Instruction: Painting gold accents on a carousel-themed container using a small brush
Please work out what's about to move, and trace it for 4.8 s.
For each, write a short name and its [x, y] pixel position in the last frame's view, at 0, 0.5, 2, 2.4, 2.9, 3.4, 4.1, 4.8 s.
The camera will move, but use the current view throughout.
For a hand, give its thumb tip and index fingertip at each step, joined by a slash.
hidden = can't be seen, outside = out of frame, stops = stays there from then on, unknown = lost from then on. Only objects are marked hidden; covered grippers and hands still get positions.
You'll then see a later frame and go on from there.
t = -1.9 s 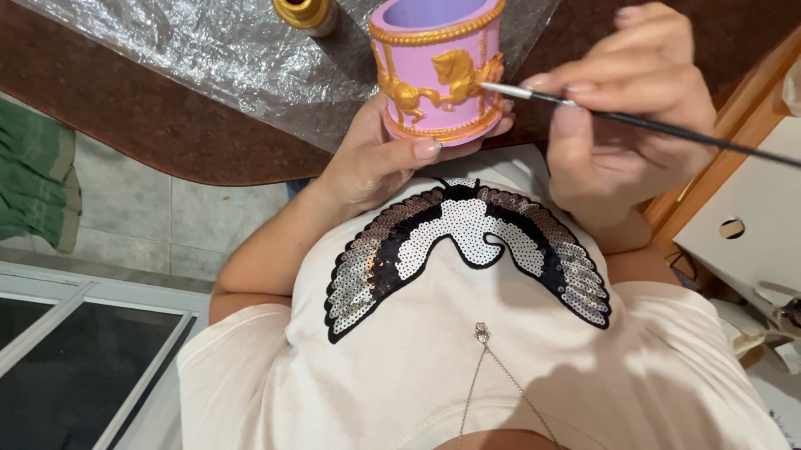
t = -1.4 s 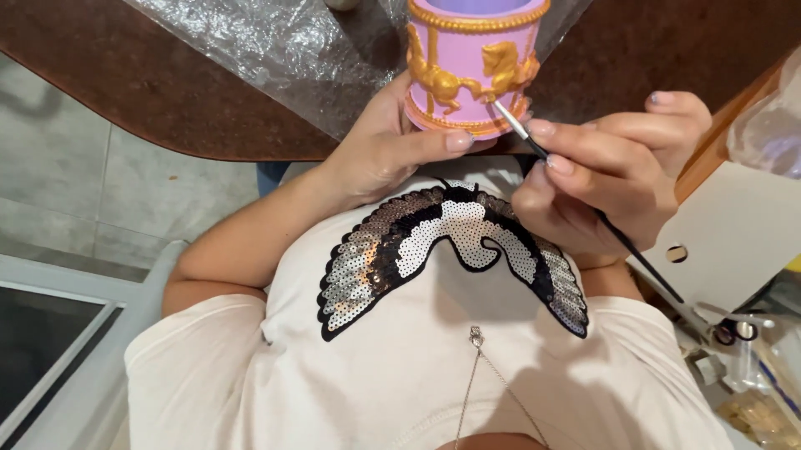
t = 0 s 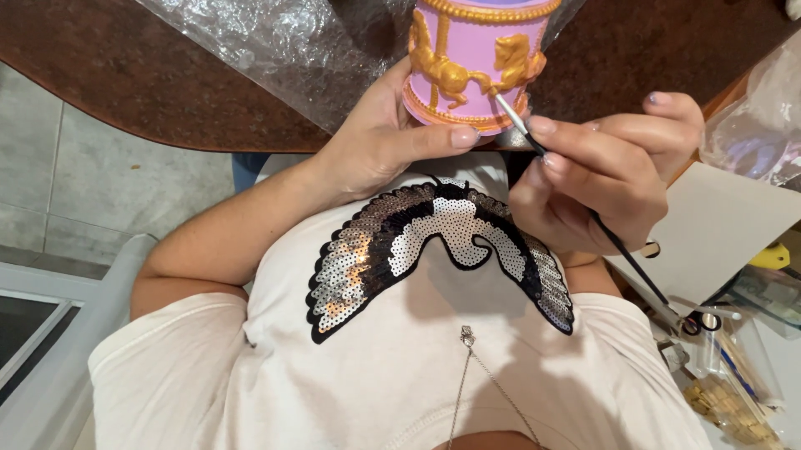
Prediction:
pink and gold carousel container: [477, 60] [479, 58] [467, 50] [452, 61] stops
thin black paintbrush: [586, 205] [588, 201] [690, 3] outside [711, 85] [612, 206] [595, 220] [596, 222]
left hand: [476, 142]/[483, 65] [475, 140]/[483, 64] [458, 149]/[491, 55] [445, 146]/[482, 70] [451, 146]/[482, 76] [453, 152]/[483, 81] [442, 148]/[471, 82] [453, 153]/[480, 79]
right hand: [559, 155]/[547, 160] [558, 155]/[552, 160] outside outside [664, 39]/[646, 28] [562, 139]/[545, 138] [545, 153]/[534, 144] [550, 159]/[541, 147]

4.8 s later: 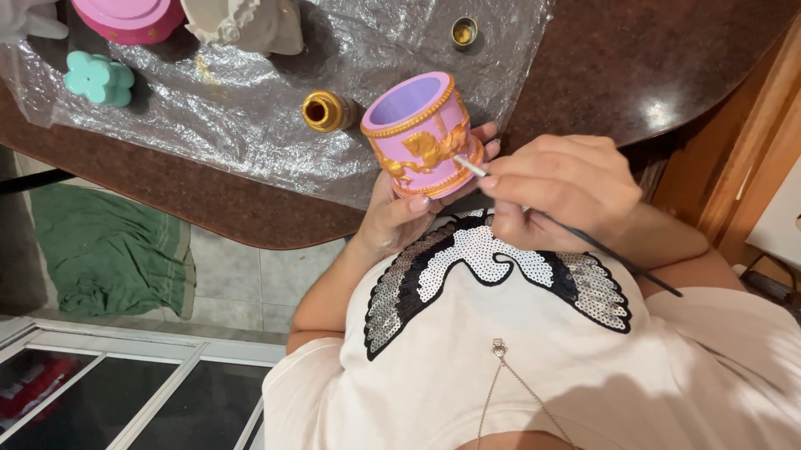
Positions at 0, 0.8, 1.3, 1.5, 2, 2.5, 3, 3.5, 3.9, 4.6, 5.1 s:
pink and gold carousel container: [421, 136] [420, 139] [429, 153] [431, 153] [430, 152] [433, 150] [409, 169] [405, 182] stops
thin black paintbrush: [567, 228] [576, 222] [576, 38] [552, 26] [541, 28] [655, 90] [638, 215] [597, 242] stops
left hand: [429, 205]/[468, 130] [428, 207]/[468, 136] [431, 222]/[468, 148] [429, 223]/[475, 161] [429, 220]/[476, 156] [432, 219]/[476, 151] [458, 225]/[442, 130] [377, 144]/[400, 117] [386, 139]/[423, 117] [375, 145]/[396, 120] [385, 149]/[409, 116]
right hand: [500, 186]/[485, 181] [505, 181]/[492, 178] [536, 38]/[525, 34] [502, 30]/[500, 31] [493, 31]/[489, 34] [591, 80]/[591, 78] [537, 201]/[525, 197] [506, 211]/[499, 209] [507, 209]/[495, 207] [507, 217]/[494, 214] [508, 208]/[501, 204]

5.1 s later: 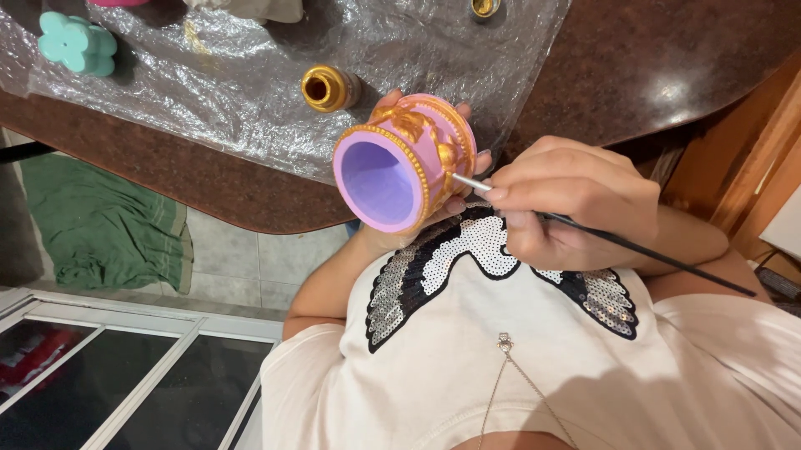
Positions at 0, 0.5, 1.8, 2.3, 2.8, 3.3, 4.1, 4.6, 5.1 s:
pink and gold carousel container: [402, 162] [402, 159] [420, 141] [432, 140] [429, 125] [426, 118] [421, 119] [427, 120] [430, 127]
thin black paintbrush: [601, 234] [614, 232] [661, 194] outside [543, 88] [573, 210] [572, 213] [598, 193] [642, 168]
left hand: [381, 125]/[407, 89] [406, 139]/[430, 96] [463, 212]/[452, 112] [416, 210]/[475, 149] [404, 190]/[473, 135] [413, 181]/[465, 121] [410, 186]/[467, 120] [418, 188]/[468, 125] [444, 208]/[470, 145]
right hand: [508, 196]/[500, 192] [511, 196]/[497, 194] [567, 179]/[542, 176] [499, 6]/[499, 5] unknown

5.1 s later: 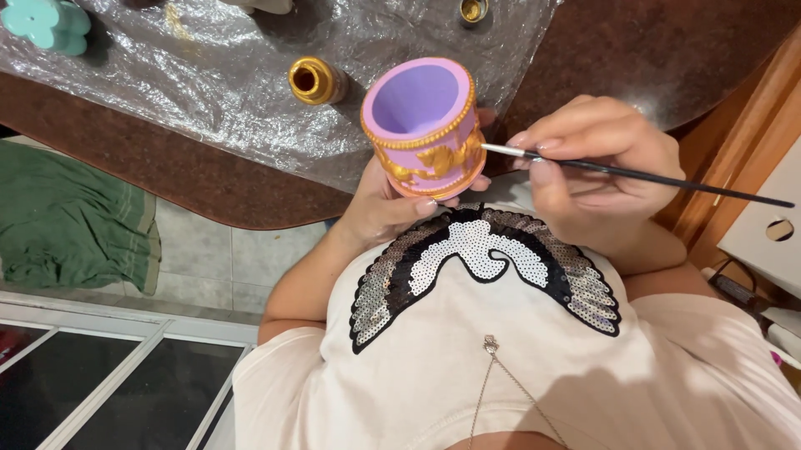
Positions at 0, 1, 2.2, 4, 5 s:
thin black paintbrush: [636, 174] [631, 181] [615, 200] hidden [621, 94]
left hand: [437, 208]/[461, 148] [439, 216]/[454, 146] [440, 212]/[442, 143] [379, 183]/[459, 135] [390, 200]/[467, 156]
right hand: [533, 155]/[550, 150] [521, 165]/[538, 164] [503, 178]/[527, 171] outside/[567, 34] [517, 125]/[523, 121]

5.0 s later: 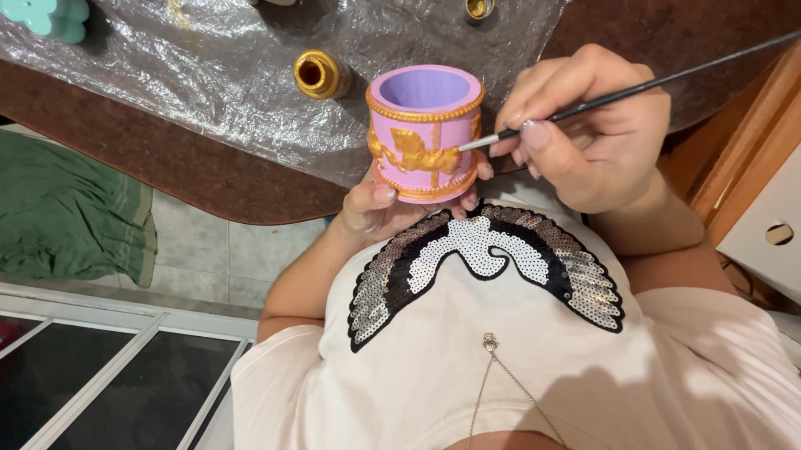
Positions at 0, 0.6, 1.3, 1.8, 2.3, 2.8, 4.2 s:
pink and gold carousel container: [424, 132] [424, 133] [423, 132] [423, 132] [420, 128] [420, 126] [419, 113]
thin black paintbrush: [630, 91] [633, 125] [637, 134] [628, 126] [629, 150] [588, 199] [566, 217]
left hand: [395, 195]/[471, 153] [394, 196]/[469, 159] [390, 193]/[467, 156] [391, 193]/[465, 153] [405, 198]/[467, 140] [404, 197]/[466, 136] [402, 181]/[468, 121]
right hand: [524, 121]/[530, 117] [525, 139]/[531, 135] [541, 146]/[539, 142] [529, 141]/[535, 136] [526, 148]/[537, 142] [526, 175]/[508, 167] [512, 180]/[499, 169]

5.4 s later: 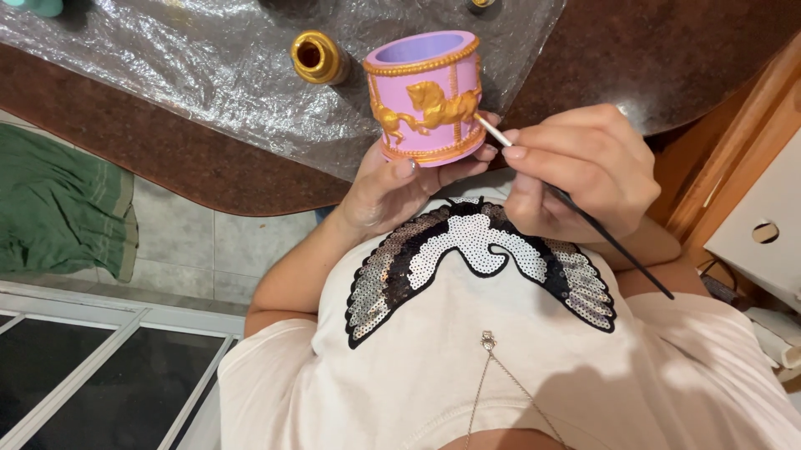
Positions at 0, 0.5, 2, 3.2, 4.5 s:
thin black paintbrush: [574, 206] [570, 203] outside [596, 108] [596, 128]
left hand: [413, 168]/[470, 108] [412, 169]/[471, 108] [396, 130]/[471, 137] [406, 136]/[465, 129] [405, 137]/[464, 130]
right hand: [522, 160]/[509, 153] [518, 157]/[503, 152] outside [481, 95]/[477, 115] [488, 109]/[480, 128]

